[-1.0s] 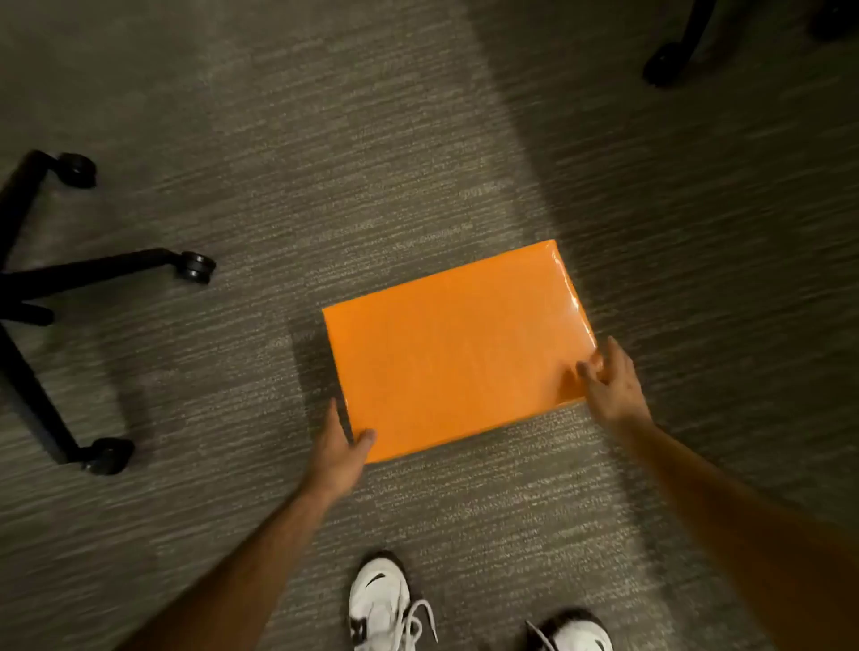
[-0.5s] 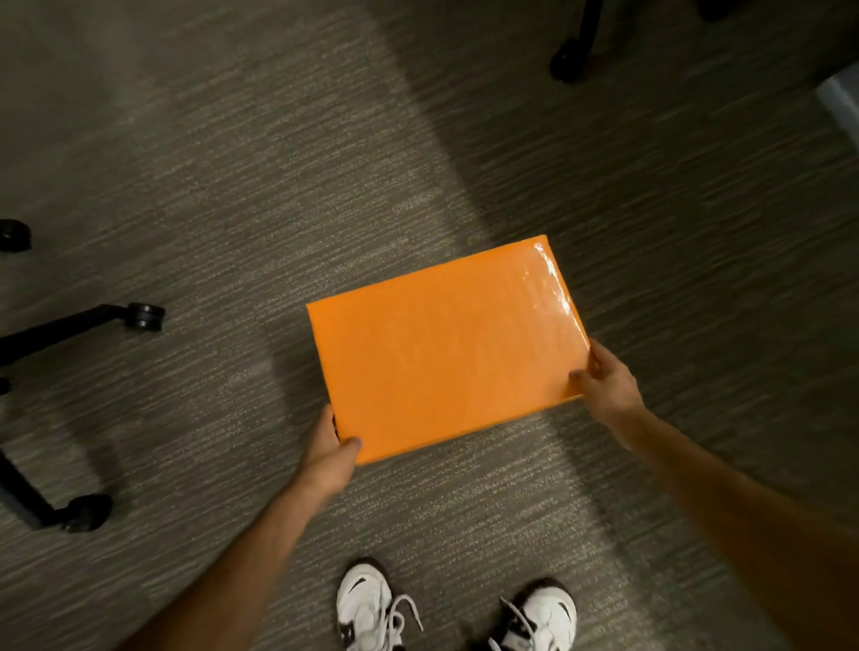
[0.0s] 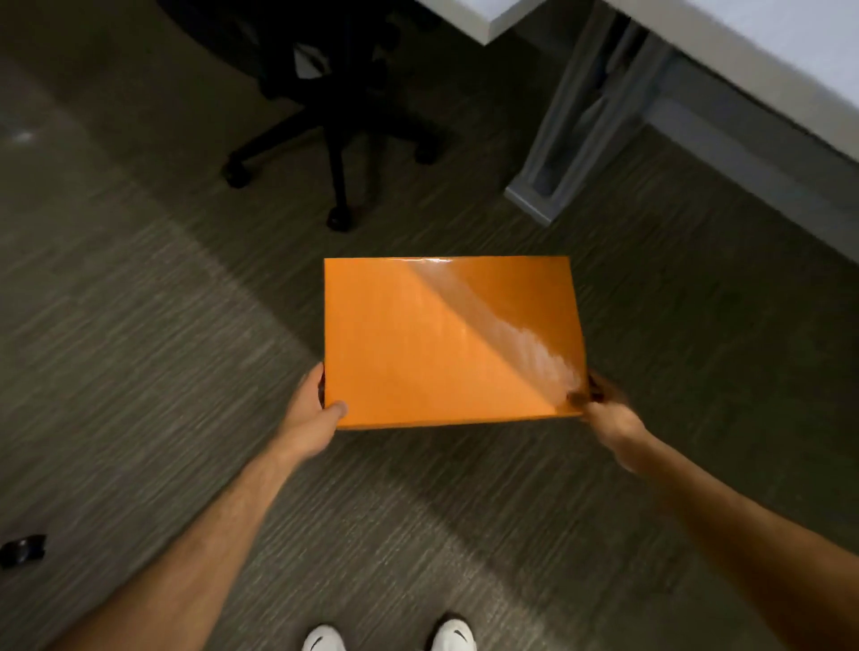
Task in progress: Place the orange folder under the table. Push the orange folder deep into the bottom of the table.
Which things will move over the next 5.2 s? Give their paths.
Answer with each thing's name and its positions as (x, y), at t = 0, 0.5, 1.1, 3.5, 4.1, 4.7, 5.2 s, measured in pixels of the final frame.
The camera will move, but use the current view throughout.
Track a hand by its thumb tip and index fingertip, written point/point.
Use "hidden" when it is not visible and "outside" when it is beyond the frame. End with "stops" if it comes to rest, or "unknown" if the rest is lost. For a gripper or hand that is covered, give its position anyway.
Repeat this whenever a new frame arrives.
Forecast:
orange box-shaped folder: (454, 341) (552, 310) (561, 322) (593, 291) (603, 281) (607, 273) (608, 273)
left hand: (343, 408)/(332, 366) (460, 312)/(461, 286) (500, 288)/(502, 268) (562, 319)/(566, 280) (557, 313)/(567, 270) (575, 279)/(570, 249) (571, 275)/(560, 254)
right hand: (553, 394)/(570, 376) (623, 397)/(632, 373) (612, 363)/(626, 365) (563, 337)/(599, 307) (573, 334)/(613, 302) (597, 302)/(624, 292) (602, 305)/(639, 301)

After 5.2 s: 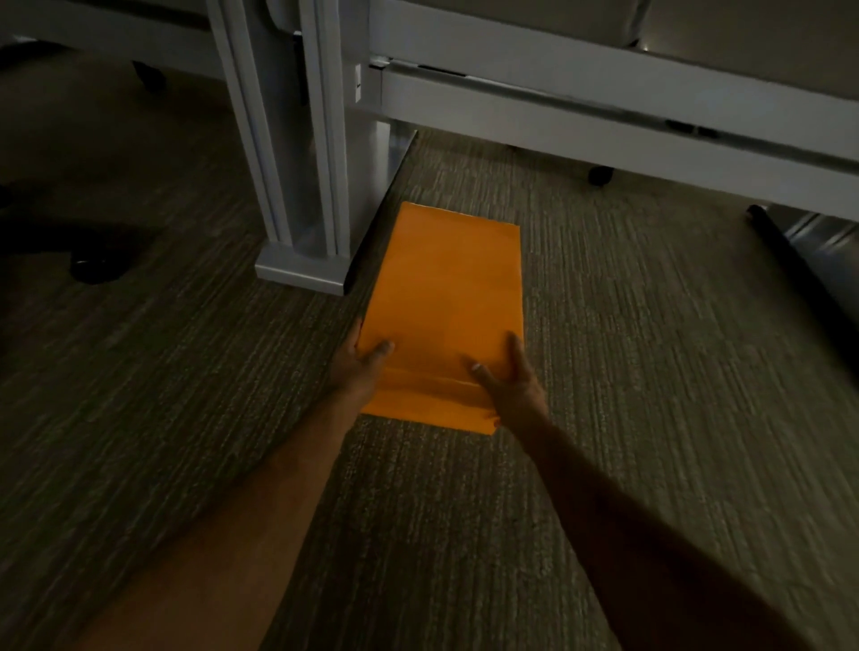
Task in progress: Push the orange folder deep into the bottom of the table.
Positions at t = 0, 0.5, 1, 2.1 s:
orange box-shaped folder: (447, 307) (447, 309) (427, 298) (403, 288)
left hand: (394, 338)/(363, 315) (387, 339)/(359, 315) (364, 325)/(335, 305) (336, 311)/(333, 283)
right hand: (468, 363)/(516, 329) (468, 368)/(518, 333) (468, 344)/(502, 323) (416, 376)/(460, 306)

